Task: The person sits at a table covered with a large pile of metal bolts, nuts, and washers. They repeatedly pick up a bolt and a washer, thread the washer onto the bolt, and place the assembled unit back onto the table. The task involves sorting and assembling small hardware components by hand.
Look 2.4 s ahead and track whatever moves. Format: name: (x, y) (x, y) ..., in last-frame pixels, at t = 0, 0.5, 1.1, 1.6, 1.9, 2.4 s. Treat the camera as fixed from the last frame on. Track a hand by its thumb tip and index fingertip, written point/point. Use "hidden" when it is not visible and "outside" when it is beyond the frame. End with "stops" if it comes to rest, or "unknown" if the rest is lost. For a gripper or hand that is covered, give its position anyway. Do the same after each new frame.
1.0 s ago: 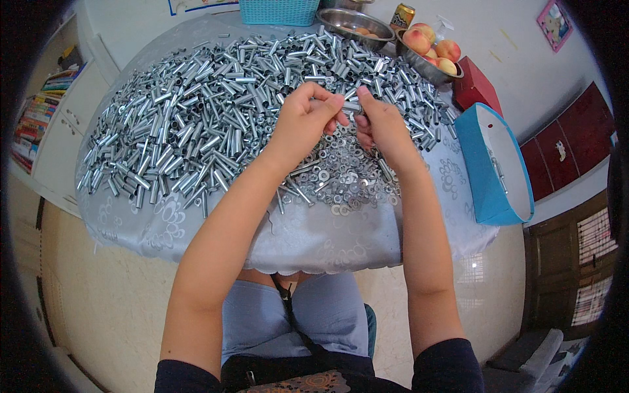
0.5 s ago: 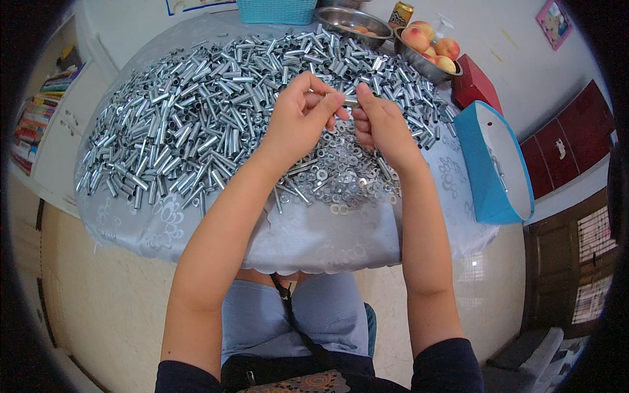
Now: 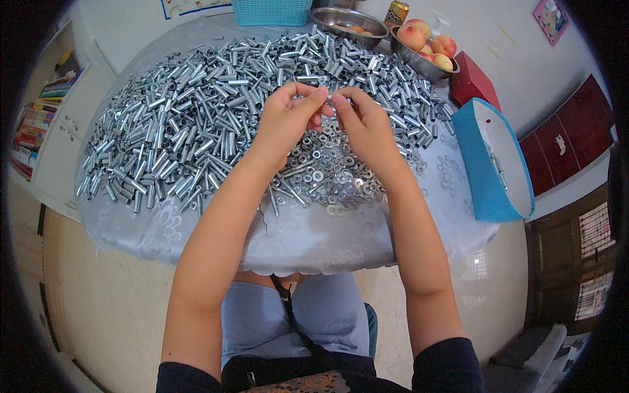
silver sleeve anchor bolt assembly: (329, 98) (490, 121) hidden hidden hidden hidden
left hand: (324, 91)/(325, 98) (319, 92)/(323, 100) (320, 102)/(317, 101) (305, 121)/(300, 107) (294, 122)/(289, 111) (277, 100)/(275, 91)
right hand: (340, 99)/(336, 102) (490, 123)/(485, 115) (471, 96)/(464, 88) (341, 116)/(340, 95) (342, 117)/(342, 100) (342, 116)/(341, 100)

